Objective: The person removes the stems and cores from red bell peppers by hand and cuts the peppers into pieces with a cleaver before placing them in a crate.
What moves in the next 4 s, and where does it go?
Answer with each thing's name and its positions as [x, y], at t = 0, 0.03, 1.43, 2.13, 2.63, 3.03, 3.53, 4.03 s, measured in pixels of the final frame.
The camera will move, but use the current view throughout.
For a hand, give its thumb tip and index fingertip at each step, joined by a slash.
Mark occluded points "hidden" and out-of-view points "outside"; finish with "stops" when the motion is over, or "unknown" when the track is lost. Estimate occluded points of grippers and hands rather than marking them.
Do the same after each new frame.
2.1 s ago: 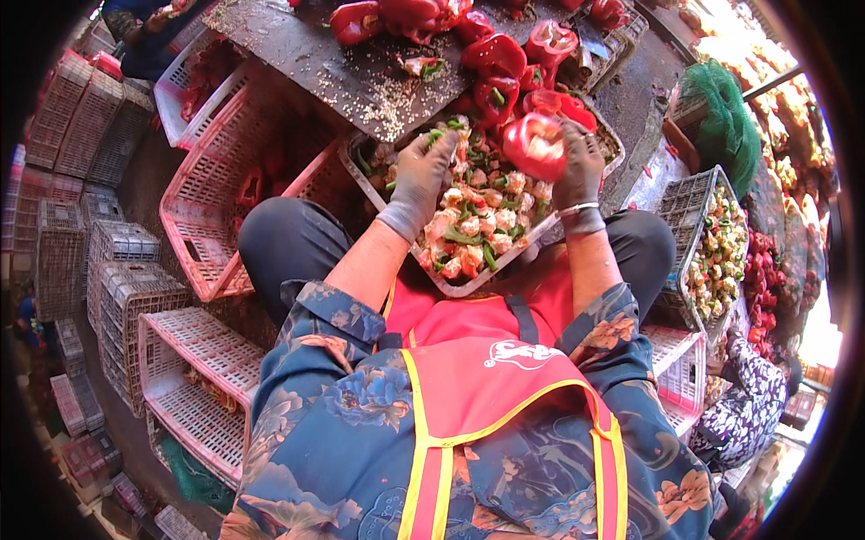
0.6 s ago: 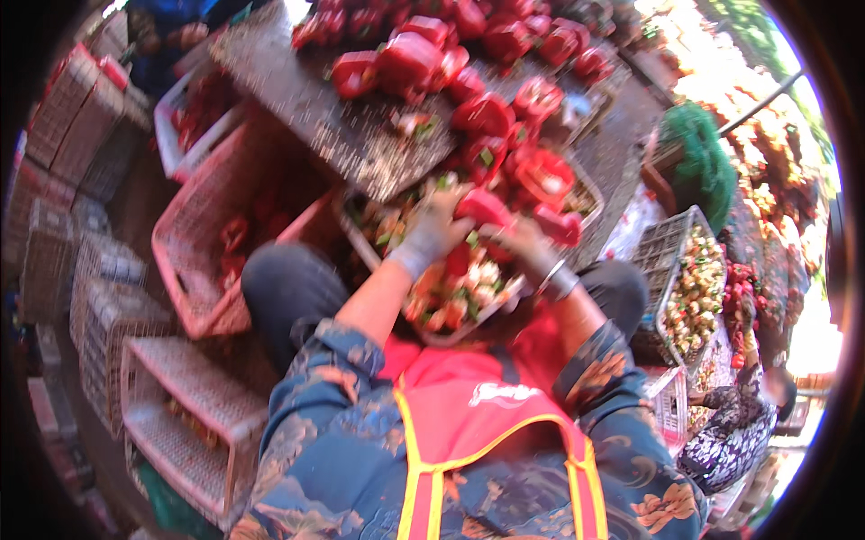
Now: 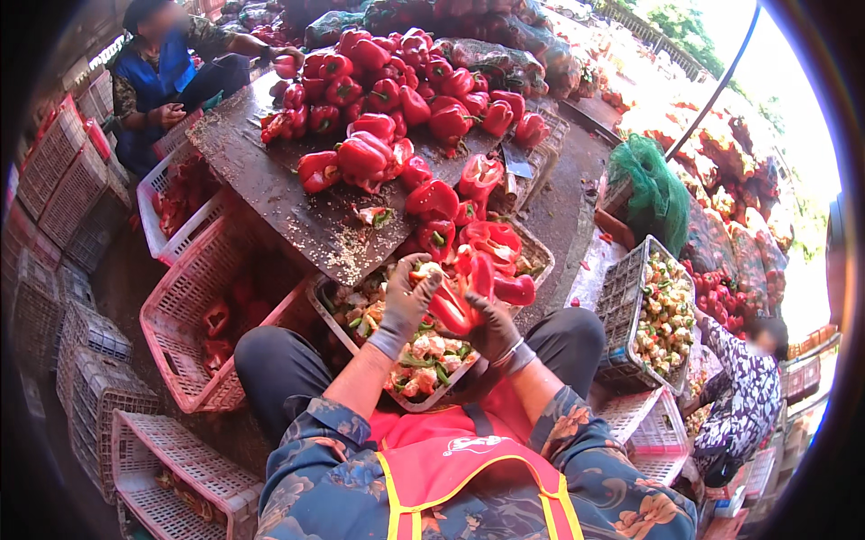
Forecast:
red bell pepper with green stem: [437, 239] [437, 239] [435, 238] [447, 290] [460, 294] [458, 295] [463, 286] [464, 293]
left hand: [443, 274]/[433, 259] [445, 277]/[436, 261] [430, 291]/[419, 265] [434, 315]/[437, 284] [455, 313]/[453, 285] [433, 292]/[441, 291] [450, 324]/[449, 287] [387, 262]/[408, 271]
right hand: [471, 298]/[460, 287] [465, 303]/[453, 290] [431, 248]/[439, 237] [433, 295]/[443, 267] [457, 275]/[454, 271] [448, 299]/[447, 278] [455, 292]/[458, 270] [470, 294]/[459, 267]

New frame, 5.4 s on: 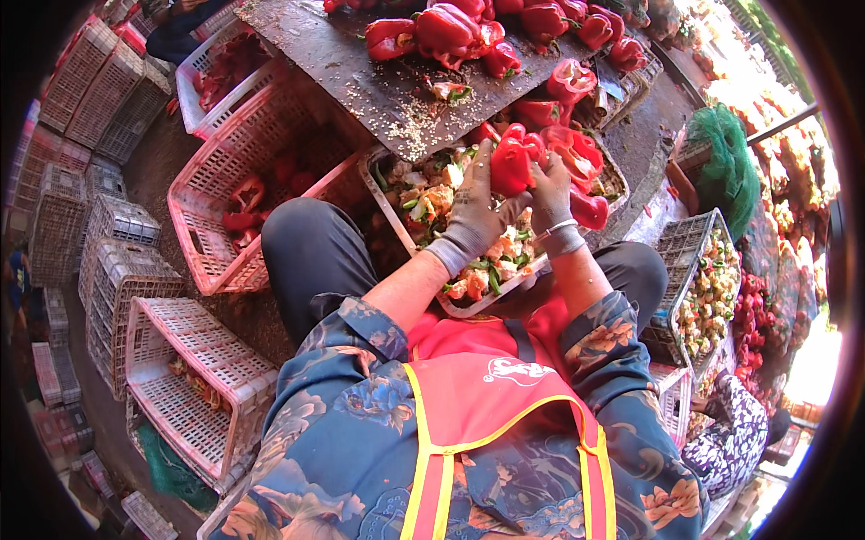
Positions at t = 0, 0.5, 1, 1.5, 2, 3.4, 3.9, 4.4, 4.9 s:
large red bell pepper: [514, 159] [508, 163] [516, 167] [508, 192] [512, 198] hidden hidden hidden [564, 159]
split-open red bell pepper: [576, 153] [576, 153] [576, 153] [576, 153] [576, 153] [576, 153] [576, 153] [558, 151] [464, 141]
red bell pepper half: [588, 208] [588, 208] [588, 208] [588, 208] [588, 208] [573, 190] [539, 197] [313, 109] hidden
left hand: [528, 200]/[487, 137] [490, 161]/[491, 153] [493, 145]/[483, 132] [506, 221]/[494, 186] [505, 181]/[509, 175] [489, 181]/[481, 154] [520, 195]/[527, 195] [365, 134]/[393, 125] [446, 156]/[456, 146]
right hand: [518, 158]/[522, 156] [516, 167]/[521, 155] [528, 183]/[523, 189] [508, 198]/[520, 163] [513, 191]/[514, 181] [559, 189]/[572, 152] [531, 219]/[533, 185] [566, 164]/[584, 150] [570, 138]/[576, 130]

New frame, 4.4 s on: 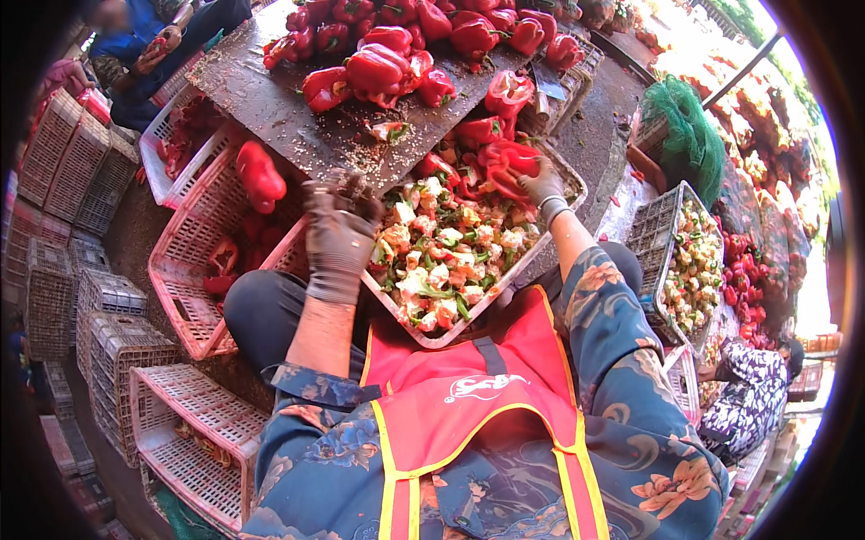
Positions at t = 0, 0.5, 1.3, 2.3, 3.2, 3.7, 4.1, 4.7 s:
red bell pepper with green stem: hidden [482, 168] [482, 168] [482, 168] [481, 173] [481, 186] [417, 227] hidden
large red bell pepper: hidden [514, 173] [448, 192] [423, 190] hidden hidden hidden hidden
split-open red bell pepper: [510, 165] [406, 180] hidden hidden hidden hidden hidden hidden
left hand: [312, 190]/[338, 176] [392, 197]/[402, 185] [470, 237]/[452, 205] [421, 209]/[430, 201] [357, 189]/[371, 176] [429, 212]/[426, 197] [374, 210]/[430, 199] [331, 194]/[353, 192]
right hand: [520, 176]/[537, 158] [516, 151]/[521, 141] [466, 204]/[474, 192] [474, 179]/[467, 162] [482, 182]/[488, 163] [484, 187]/[486, 187] [427, 223]/[433, 193] [464, 195]/[469, 172]

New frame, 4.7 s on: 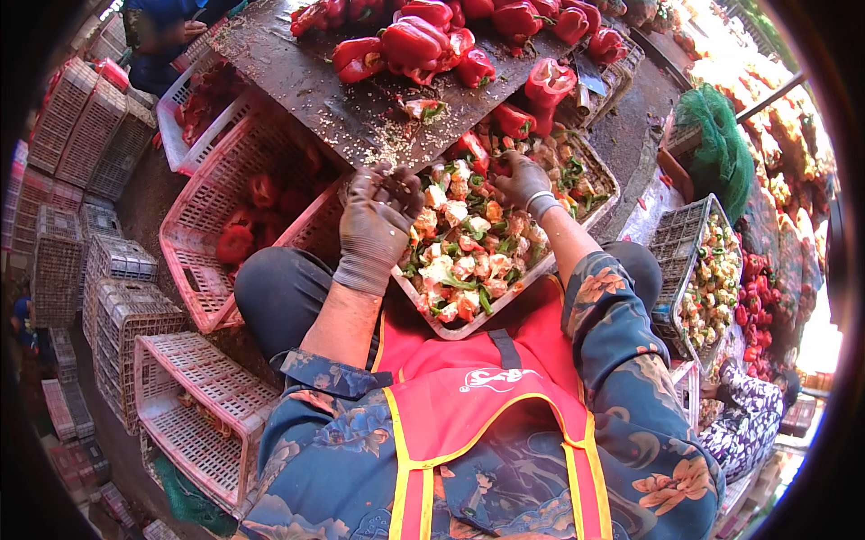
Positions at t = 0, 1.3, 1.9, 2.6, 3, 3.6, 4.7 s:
red pepper piece with core: [472, 150] [472, 150] [472, 150] [472, 150] [472, 150] [467, 143] [490, 194]
red pepper piece: [500, 167] hidden [481, 253] [453, 192] [256, 200] hidden hidden
left hand: [359, 170]/[383, 169] [488, 246]/[477, 231] [484, 235]/[481, 232] [445, 196]/[452, 186] [343, 162]/[357, 157] [449, 185]/[458, 178] [498, 232]/[484, 192]
right hand: [496, 182]/[503, 159] [475, 210]/[465, 209] [489, 226]/[476, 219] [508, 192]/[503, 175] [491, 166]/[509, 145] [456, 162]/[471, 149] [495, 209]/[495, 177]

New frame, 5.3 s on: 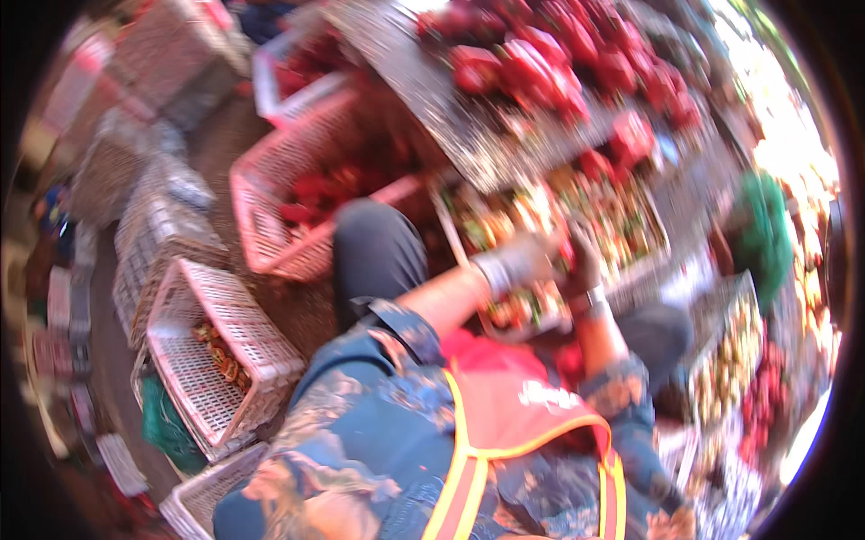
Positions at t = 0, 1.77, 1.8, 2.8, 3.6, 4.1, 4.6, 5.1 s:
open-topped red bell pepper: [631, 138] [631, 138] [631, 138] [631, 138] [631, 138] [631, 138] [623, 135] [354, 139]
small red bell pepper: [595, 165] [591, 166] [594, 168] [560, 229] [589, 237] [613, 181] hidden hidden
left hand: [560, 281]/[555, 248] [559, 247]/[556, 224] [560, 248]/[557, 223] [559, 256]/[554, 234] [572, 259]/[572, 226] [562, 223]/[542, 191] [566, 236]/[562, 218] [581, 240]/[578, 226]
right hand: [564, 235]/[566, 215] [586, 193]/[596, 176] [588, 196]/[598, 180] [550, 242]/[559, 213] [593, 218]/[584, 211] [629, 178]/[627, 168] [606, 162]/[620, 138] [644, 109]/[649, 101]

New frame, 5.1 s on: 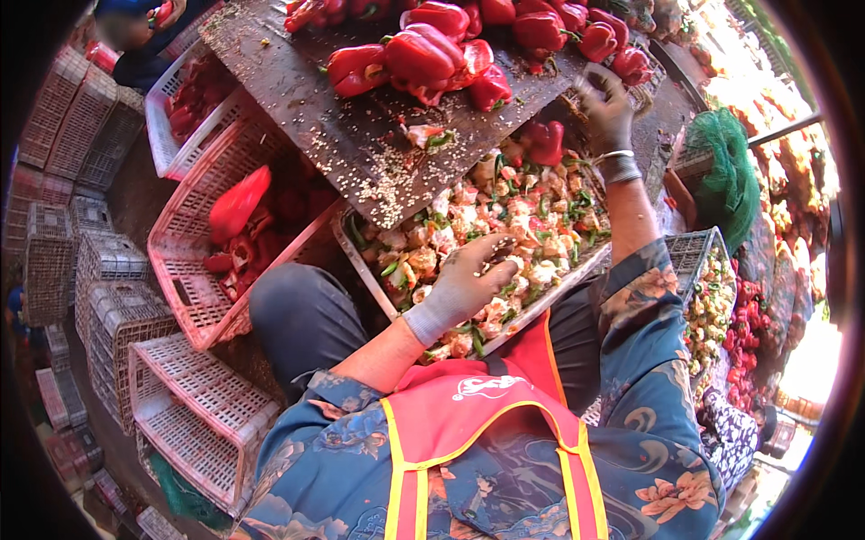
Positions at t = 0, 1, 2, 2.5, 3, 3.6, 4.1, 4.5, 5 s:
dark red bell pepper: [543, 140] [497, 194] [494, 200] [526, 167] [217, 241] hidden hidden hidden hidden
small red pepper scrap: hidden hidden hidden [523, 263] [445, 221] [294, 129] hidden hidden hidden
left hand: [512, 265]/[508, 243] [482, 217]/[490, 209] [511, 235]/[511, 210] [504, 264]/[512, 218] [457, 229]/[456, 208] [451, 242]/[442, 214] [490, 244]/[493, 231] [502, 244]/[506, 232] [492, 229]/[496, 220]
right hand: [578, 82]/[584, 70] [513, 235]/[506, 170] [494, 240]/[521, 180] [554, 157]/[544, 153] [460, 235]/[457, 205] [351, 222]/[324, 163] [534, 144]/[543, 131] [554, 123]/[545, 109] [475, 107]/[494, 70]

